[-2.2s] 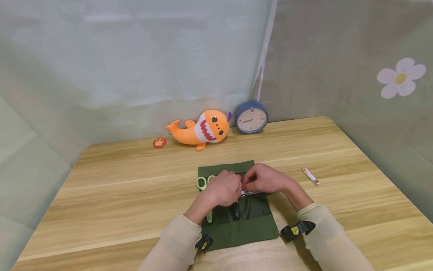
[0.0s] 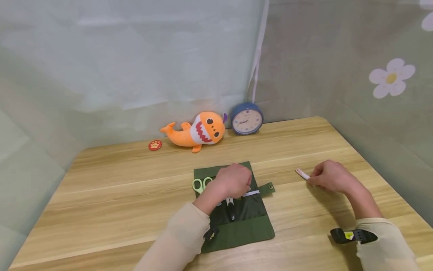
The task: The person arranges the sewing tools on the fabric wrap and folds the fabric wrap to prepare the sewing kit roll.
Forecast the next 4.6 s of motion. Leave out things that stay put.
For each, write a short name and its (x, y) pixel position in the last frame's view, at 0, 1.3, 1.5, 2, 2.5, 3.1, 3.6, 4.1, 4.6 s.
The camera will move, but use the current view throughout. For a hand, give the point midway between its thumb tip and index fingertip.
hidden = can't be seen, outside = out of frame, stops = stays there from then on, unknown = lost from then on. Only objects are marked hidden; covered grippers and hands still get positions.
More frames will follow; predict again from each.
small white and pink needle case: (304, 175) (266, 167) (261, 172) (257, 178) (255, 181) (254, 187) (254, 191) stops
right hand: (303, 183) (263, 160) (257, 163) (253, 170) (249, 172) (245, 177) (245, 181) (246, 185) (249, 176)

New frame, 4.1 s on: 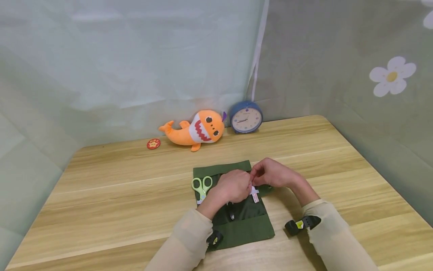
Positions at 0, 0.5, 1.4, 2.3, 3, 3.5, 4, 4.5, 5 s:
green fabric wrap: (233, 205) (233, 205) (230, 204) (229, 206) (237, 198) stops
small white and pink needle case: (254, 193) (254, 193) (254, 193) (247, 183) (230, 170) stops
metal thimble ring: hidden (238, 195) (238, 195) (236, 193) (233, 184) stops
left hand: (239, 190) (233, 183) (191, 171) (177, 189) (192, 207) unknown
right hand: (246, 184) (249, 175) (257, 230) (270, 208) (254, 173) (252, 170) (252, 170) (253, 172) (264, 215)

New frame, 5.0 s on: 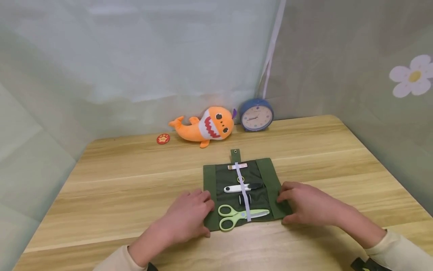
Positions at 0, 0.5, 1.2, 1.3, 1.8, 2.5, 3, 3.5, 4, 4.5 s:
green fabric wrap: (244, 193) (243, 191) (242, 183) (242, 183) (242, 181) (242, 181) (242, 181) (242, 181) (242, 178) (241, 174)
left hand: (203, 225) (200, 223) (196, 193) (195, 191) (197, 190) (203, 191) (204, 196) (202, 198) (202, 191) (199, 185)
right hand: (272, 214) (275, 206) (270, 183) (269, 181) (265, 181) (265, 182) (268, 188) (272, 187) (269, 180) (268, 172)

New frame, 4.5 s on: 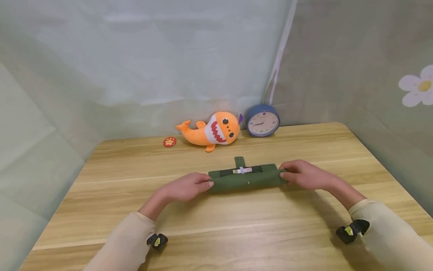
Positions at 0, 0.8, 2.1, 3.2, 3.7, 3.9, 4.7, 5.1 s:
left hand: (204, 188) (210, 180) (204, 179) (212, 170) (234, 171) stops
right hand: (274, 178) (276, 177) (265, 169) (268, 169) (265, 166) (250, 158) (236, 161) (236, 163)

